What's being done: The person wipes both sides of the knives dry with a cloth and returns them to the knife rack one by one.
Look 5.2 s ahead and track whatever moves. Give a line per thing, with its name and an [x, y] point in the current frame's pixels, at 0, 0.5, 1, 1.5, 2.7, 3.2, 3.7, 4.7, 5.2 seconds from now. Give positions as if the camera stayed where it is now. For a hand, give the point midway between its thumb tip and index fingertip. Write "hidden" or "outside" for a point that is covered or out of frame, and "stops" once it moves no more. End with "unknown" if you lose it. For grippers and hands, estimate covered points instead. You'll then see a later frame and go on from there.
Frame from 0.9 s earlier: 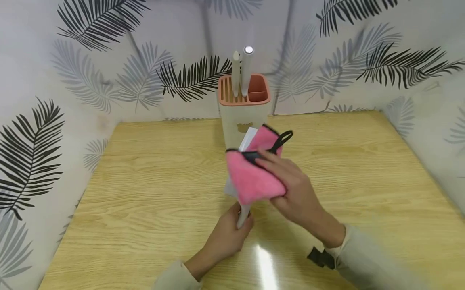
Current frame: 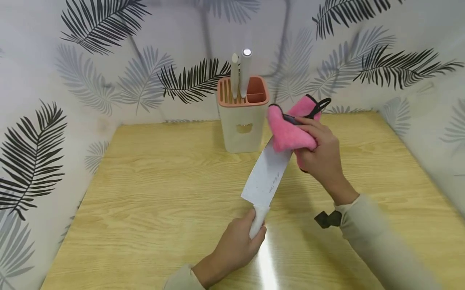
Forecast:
white cleaver knife: [266, 182] [255, 189] [250, 206] [265, 178] [270, 180] [255, 173] [267, 154] [253, 172] [263, 187]
pink cloth with black trim: [294, 129] [284, 150] [267, 159] [312, 117] [307, 120] [301, 138] [265, 180] [286, 159] [279, 161]
left hand: [263, 218] [258, 202] [257, 208] [256, 209] [261, 210] [250, 197] [252, 209] [247, 203] [249, 214]
right hand: [293, 135] [283, 158] [267, 163] [304, 124] [304, 125] [303, 147] [268, 179] [285, 160] [277, 161]

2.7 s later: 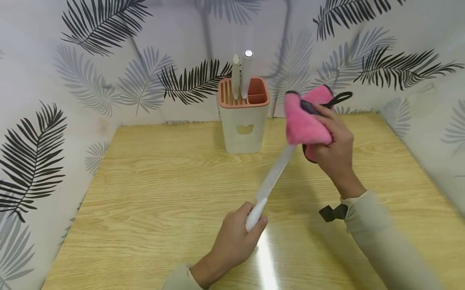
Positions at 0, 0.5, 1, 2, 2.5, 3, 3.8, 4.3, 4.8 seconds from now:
white cleaver knife: [271, 181] [256, 174] [268, 155] [254, 173] [264, 188] [275, 186] [259, 182] [223, 168] [178, 101]
pink cloth with black trim: [309, 121] [303, 140] [267, 182] [288, 160] [281, 163] [319, 135] [317, 164] [309, 166] [309, 166]
left hand: [263, 211] [251, 198] [253, 210] [248, 204] [250, 215] [255, 214] [248, 221] [217, 221] [207, 105]
right hand: [306, 126] [305, 148] [270, 180] [286, 161] [279, 162] [310, 138] [302, 139] [261, 102] [260, 104]

